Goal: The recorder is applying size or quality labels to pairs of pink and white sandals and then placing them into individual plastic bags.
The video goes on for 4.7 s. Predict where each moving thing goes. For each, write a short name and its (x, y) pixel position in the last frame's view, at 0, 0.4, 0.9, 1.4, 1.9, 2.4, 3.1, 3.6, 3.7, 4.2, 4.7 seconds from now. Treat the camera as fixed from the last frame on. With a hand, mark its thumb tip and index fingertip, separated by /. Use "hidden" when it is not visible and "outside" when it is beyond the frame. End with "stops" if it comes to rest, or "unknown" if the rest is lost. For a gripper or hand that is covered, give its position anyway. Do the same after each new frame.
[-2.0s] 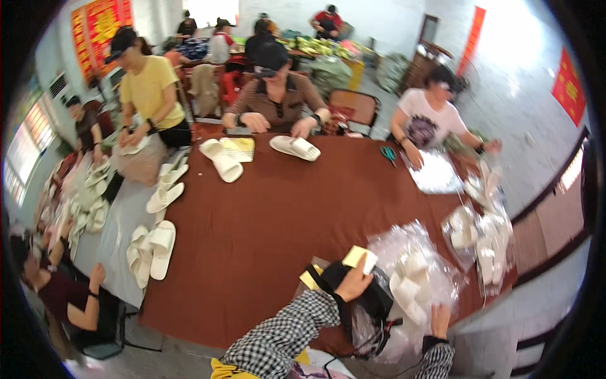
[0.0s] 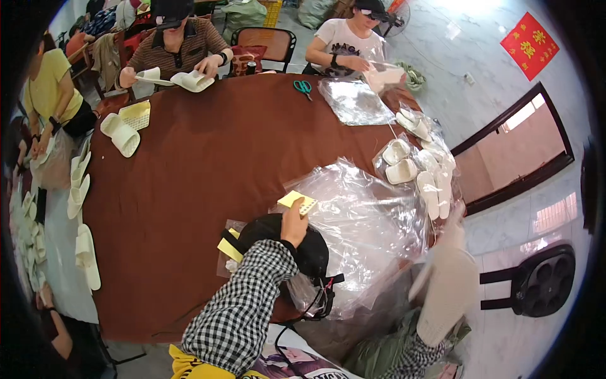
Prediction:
yellow label sheet: (297, 202) (300, 224) (323, 244) (318, 248) (313, 242) (307, 241) (162, 302) (153, 283) (151, 280) (154, 286) (162, 296)
white slide sandal: (447, 292) (198, 217) (196, 237) (196, 237) (196, 237) (196, 237) (193, 241) (190, 268) (192, 274) (194, 275) (188, 276)
white slide sandal: (424, 282) (214, 256) (202, 262) (202, 262) (202, 262) (202, 262) (202, 262) (182, 271) (181, 272) (181, 279) (176, 282)
left hand: (305, 214)/(302, 198) (310, 240)/(302, 218) (316, 266)/(329, 244) (312, 263)/(325, 251) (316, 256)/(321, 246) (310, 263)/(312, 242) (182, 312)/(165, 297) (180, 292)/(151, 275) (176, 292)/(150, 272) (183, 301)/(154, 279) (192, 309)/(160, 288)
right hand: (386, 268)/(385, 241) (270, 268)/(257, 253) (352, 241)/(360, 226) (337, 235)/(331, 228) (322, 236)/(311, 238) (334, 256)/(334, 246) (213, 237)/(202, 217) (205, 264)/(212, 257) (209, 273)/(216, 266) (219, 273)/(219, 263) (218, 286)/(210, 280)

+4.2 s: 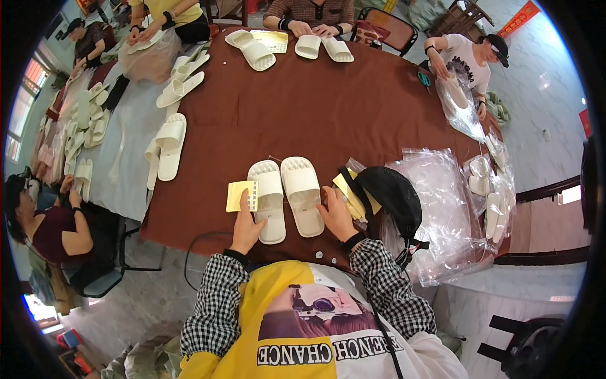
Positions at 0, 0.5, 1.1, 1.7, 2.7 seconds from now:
yellow label sheet: (241, 196) (244, 209) stops
left hand: (266, 221)/(246, 189) (271, 232)/(247, 201) unknown
right hand: (319, 205)/(323, 196) (313, 217)/(308, 207) (307, 207)/(309, 205) (310, 208)/(313, 205) (275, 211)/(277, 207)

